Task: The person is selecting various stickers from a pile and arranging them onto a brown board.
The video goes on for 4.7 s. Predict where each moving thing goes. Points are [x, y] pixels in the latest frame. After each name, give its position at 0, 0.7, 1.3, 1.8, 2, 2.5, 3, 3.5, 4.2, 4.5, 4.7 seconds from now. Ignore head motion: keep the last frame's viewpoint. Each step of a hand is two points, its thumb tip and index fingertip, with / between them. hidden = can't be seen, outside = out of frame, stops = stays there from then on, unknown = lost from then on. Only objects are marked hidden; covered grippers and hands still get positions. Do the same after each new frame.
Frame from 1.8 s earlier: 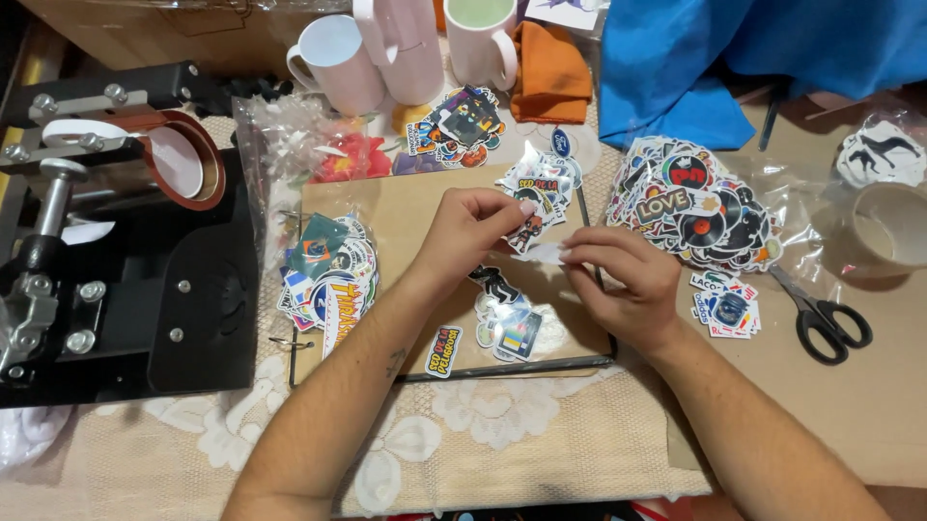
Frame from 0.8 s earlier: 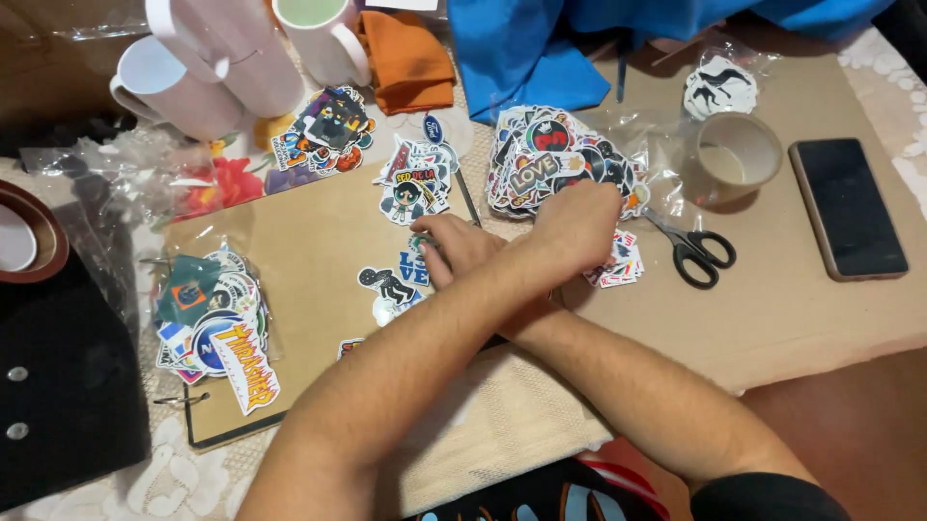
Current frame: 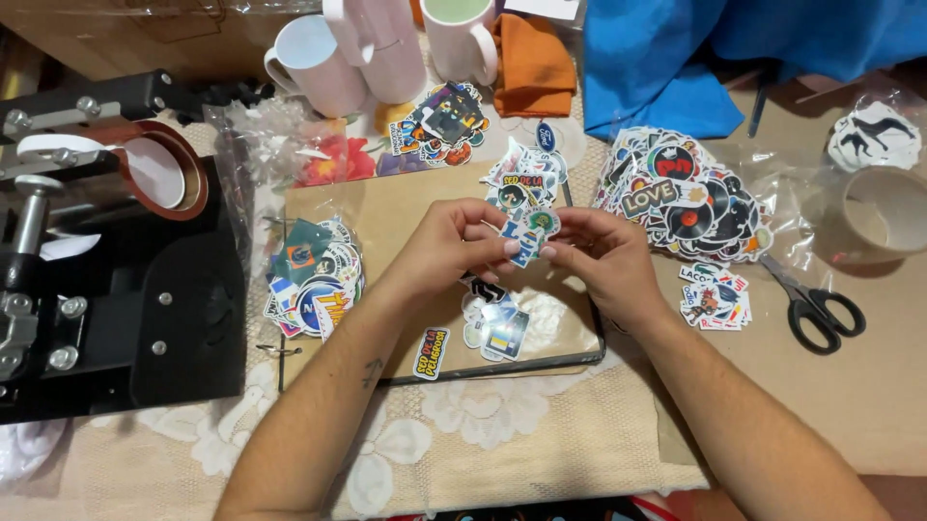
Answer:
orange Thrasher sticker: [330, 311] [330, 311] [330, 311] [330, 311] [330, 311] [330, 311] [330, 311] [337, 329] [343, 78] [284, 182] [289, 224]
small clear bag of stickers with NASA logo: [311, 272] [311, 272] [311, 272] [311, 272] [311, 272] [311, 272] [311, 272] [311, 272] [324, 274] [305, 279] [295, 286]
Red Dead Redemption sticker: [430, 353] [430, 353] [430, 353] [428, 352] [429, 354] [450, 241] [493, 201] stops
black figure sticker: [485, 288] [485, 288] [485, 288] [485, 288] [463, 282] [474, 269] [476, 249] [511, 241] stops
round green sticker: [542, 223] [533, 228] [550, 208] [509, 220] stops
blue LOVE lettering sticker: [520, 243] [519, 251] [501, 308] stops
left hand: [516, 251]/[516, 236] [514, 258]/[506, 254] [510, 199]/[489, 177] [425, 384]/[432, 317] [424, 380]/[433, 327] [455, 249]/[456, 236] [467, 213]/[466, 170] [343, 361]/[312, 338] [280, 148]/[275, 116] [275, 155]/[251, 155] [245, 158]/[231, 159]
right hand: [541, 251]/[549, 217] [550, 233]/[536, 228] [563, 219]/[582, 169] [475, 313]/[495, 272] [474, 298]/[485, 274] [471, 292]/[480, 268] [484, 272]/[477, 242] [358, 331]/[341, 287] [365, 84]/[363, 92] [286, 156]/[313, 162] [314, 198]/[293, 207]

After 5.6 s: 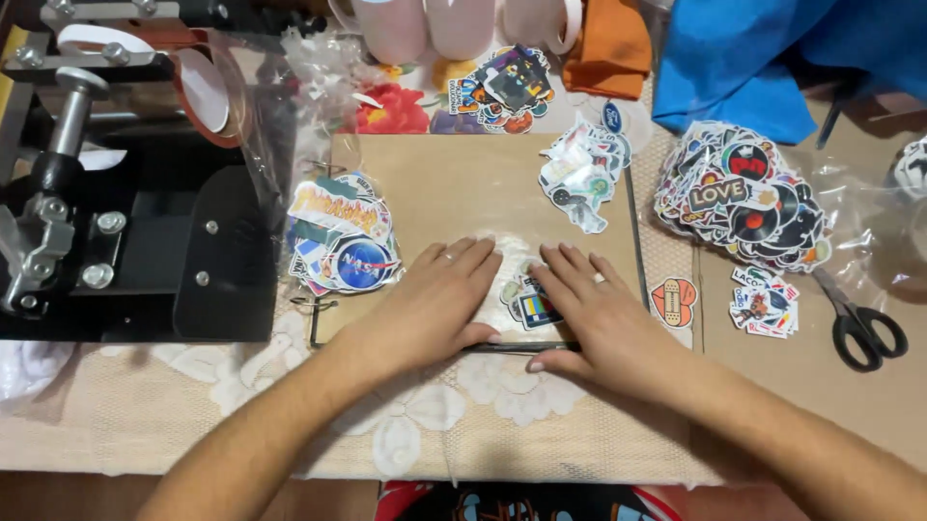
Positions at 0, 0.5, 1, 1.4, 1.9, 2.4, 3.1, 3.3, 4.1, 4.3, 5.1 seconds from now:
blue LOVE lettering sticker: hidden hidden hidden [543, 236] [572, 222] [557, 191] hidden hidden hidden hidden hidden
retro television sticker: [537, 310] [528, 379] [529, 258] [524, 259] [550, 245] [546, 237] [570, 188] [577, 186] hidden hidden hidden
black and white text sticker: hidden hidden hidden hidden hidden [518, 226] [518, 235] [515, 238] [535, 238] [568, 205] [578, 186]
beer mugs sticker: [513, 289] [509, 353] [500, 279] [494, 224] [501, 230] [495, 224] [489, 217] [487, 215] [501, 221] [501, 216] [512, 204]
left hand: [495, 340]/[500, 257] [477, 275]/[476, 242] [527, 214]/[550, 193] [530, 233]/[530, 208] [539, 242]/[541, 217] [534, 234]/[533, 208] [514, 227]/[531, 203] [507, 218]/[519, 199] [522, 224]/[529, 217] [516, 224]/[525, 217] [510, 213]/[527, 220]
right hand: [527, 369]/[531, 268] [533, 378]/[514, 337] [532, 258]/[521, 212] [555, 240]/[575, 207] [584, 219]/[581, 208] [555, 234]/[568, 192] [586, 184]/[603, 150] [524, 241]/[528, 211] [538, 235]/[545, 217] [577, 204]/[579, 196] [547, 235]/[552, 225]

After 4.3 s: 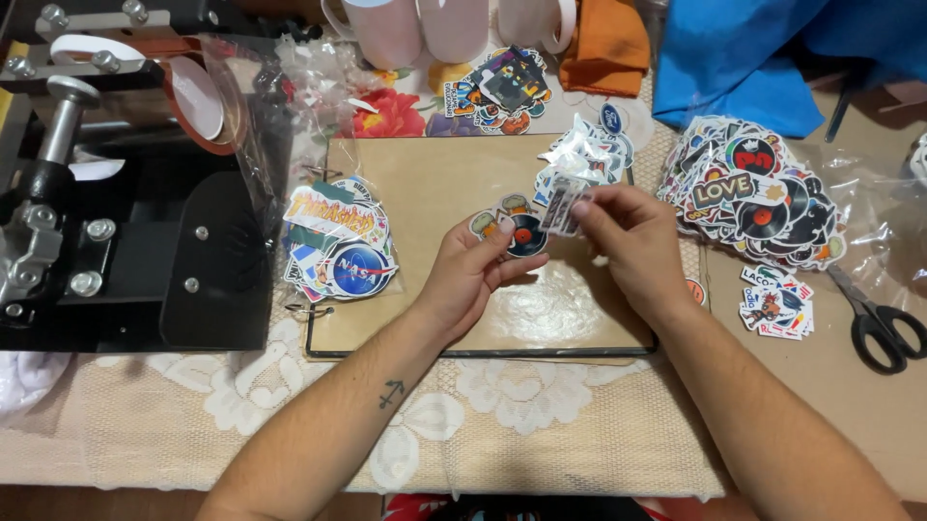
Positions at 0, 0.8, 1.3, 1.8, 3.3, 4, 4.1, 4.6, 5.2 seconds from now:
black and white text sticker: [566, 205] [576, 186] hidden hidden hidden hidden hidden hidden hidden
vinyl record sticker: [524, 236] [529, 234] [573, 180] [573, 180] hidden hidden hidden hidden hidden
beer mugs sticker: [497, 219] [509, 206] [543, 211] [571, 207] hidden hidden hidden hidden hidden
heart sticker with bandage: [695, 292] [695, 292] [695, 292] [692, 302] [581, 172] stops
blue oval Ford sticker: [611, 119] [611, 119] [611, 119] [611, 119] [588, 125] [576, 197] stops
left hand: [512, 226]/[523, 220] [506, 215]/[525, 222] [531, 216]/[517, 223] [580, 218]/[556, 181] [568, 234]/[561, 214] [578, 238]/[563, 209] [573, 240]/[557, 221] [568, 240]/[556, 225] [570, 238]/[563, 213]
right hand: [575, 205]/[578, 197] [544, 237]/[550, 227] [695, 136]/[702, 130] [688, 327]/[686, 271] [594, 138]/[598, 105] [565, 118]/[570, 96] [522, 134]/[534, 129] [528, 109]/[550, 92] [528, 69]/[547, 42]

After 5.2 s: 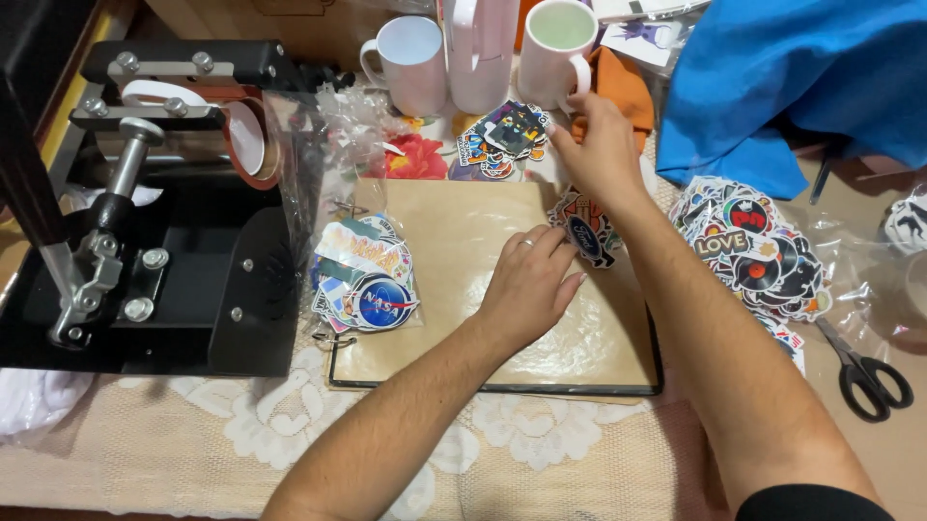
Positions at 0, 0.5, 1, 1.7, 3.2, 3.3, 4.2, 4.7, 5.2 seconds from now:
white mug with pale blue inside: [413, 65] [413, 65] [413, 65] [407, 61] [481, 195] stops
heart sticker with bandage: [594, 219] [594, 219] [594, 219] hidden [604, 193] [599, 193] [625, 195] [641, 172] [503, 166]
blue oval Ford sticker: [585, 239] [585, 239] [585, 239] hidden [594, 213] [590, 213] [623, 206] [615, 180] [476, 185]
small pile of assorted stickers: [587, 227] [587, 227] [587, 227] hidden [594, 205] [592, 204] [611, 204] [614, 181] [482, 173]
left hand: [580, 277]/[574, 254] [573, 267]/[569, 255] [567, 268]/[563, 259] [559, 258]/[548, 277] [605, 290]/[591, 246] [604, 289]/[591, 246] [614, 305]/[589, 235] [606, 292]/[586, 239] [599, 288]/[582, 245]
right hand: [547, 124]/[563, 101] [561, 64]/[562, 53] [416, 2]/[401, 3] [452, 81]/[430, 75] [599, 228]/[601, 177] [597, 226]/[600, 177] [628, 222]/[633, 177] [606, 195]/[614, 172] [469, 185]/[465, 156]

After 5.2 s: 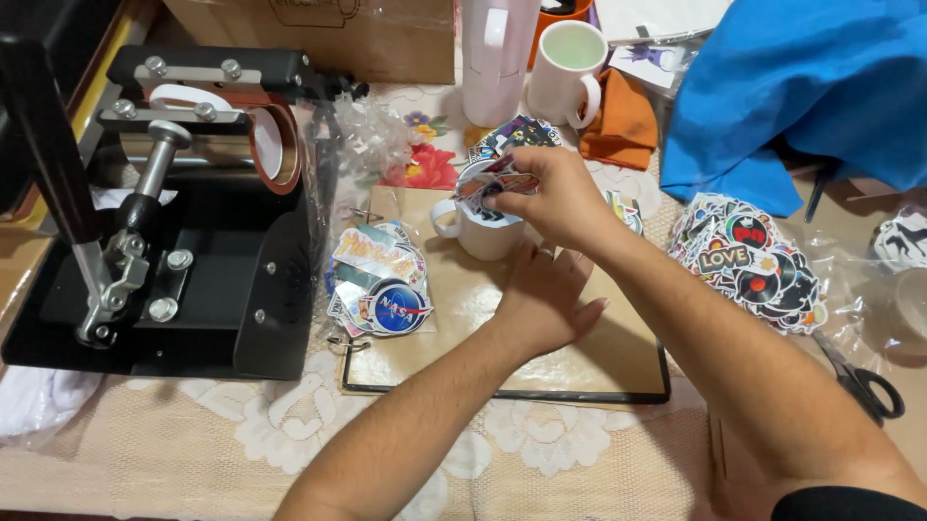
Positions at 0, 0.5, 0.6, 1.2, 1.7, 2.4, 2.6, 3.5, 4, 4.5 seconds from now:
white mug with pale blue inside: [487, 214] [487, 214] [487, 214] [487, 214] [487, 214] [487, 214] [487, 214] [487, 214] [515, 179] [637, 152]
small pile of assorted stickers: [494, 188] [495, 190] [490, 201] [490, 201] [490, 201] [490, 201] [490, 201] [490, 201] [525, 164] [646, 133]
small bunch of white lettered stickers: [624, 211] [624, 211] [619, 212] [605, 214] [615, 205] [627, 205] [628, 200] [494, 209] hidden hidden
left hand: [603, 302]/[586, 259] [605, 303]/[592, 255] [606, 302]/[590, 255] [617, 314]/[597, 256] [623, 318]/[597, 253] [664, 287]/[623, 231] [658, 302]/[622, 245] [621, 330]/[609, 281] [618, 330]/[605, 287] [616, 324]/[602, 292]
right hand: [482, 200]/[479, 172] [517, 172]/[511, 131] [508, 184]/[502, 147] [607, 225]/[612, 182] [627, 213]/[628, 180] [629, 219]/[643, 186] [628, 217]/[632, 196] [498, 191]/[487, 174] [531, 209]/[508, 123] [618, 168]/[650, 94]

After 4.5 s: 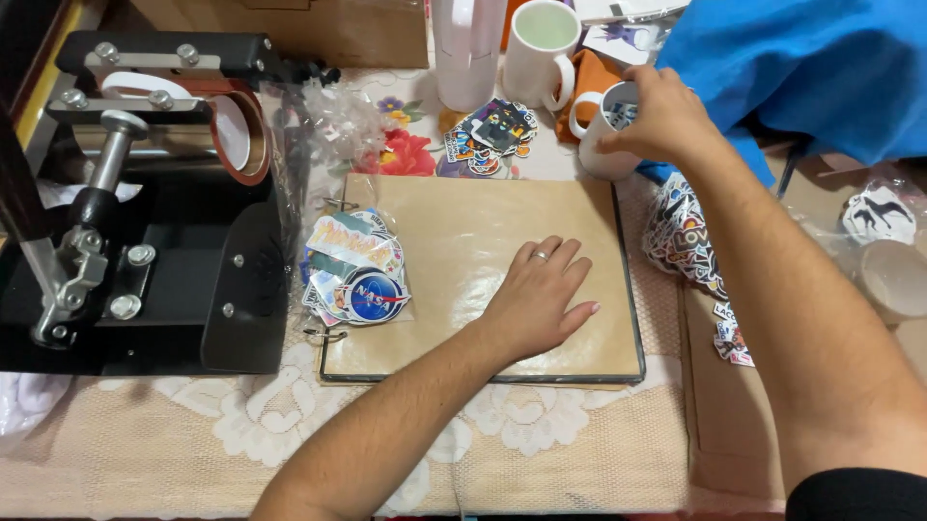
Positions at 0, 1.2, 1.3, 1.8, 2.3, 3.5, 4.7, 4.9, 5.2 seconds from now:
large clear bag of stickers: [684, 232] [774, 253] [775, 256] [796, 256] [528, 275] [537, 294] [554, 290] [591, 289] [702, 251]
handful of black and white stickers: hidden hidden hidden hidden hidden [593, 267] [617, 249] [646, 227] [816, 166]
left hand: [596, 306]/[582, 275] [730, 244]/[677, 212] [725, 252]/[689, 219] [688, 235]/[672, 217] [489, 284]/[504, 260] [507, 321]/[510, 266] [530, 312]/[521, 258] [563, 303]/[553, 257] [666, 261]/[645, 225]
right hand: [595, 151]/[626, 74] [837, 281]/[869, 261] [844, 282]/[857, 267] [877, 185]/[859, 193] [715, 320]/[714, 288] [592, 273]/[592, 267] [599, 263]/[590, 239] [640, 233]/[639, 210] [798, 165]/[805, 165]

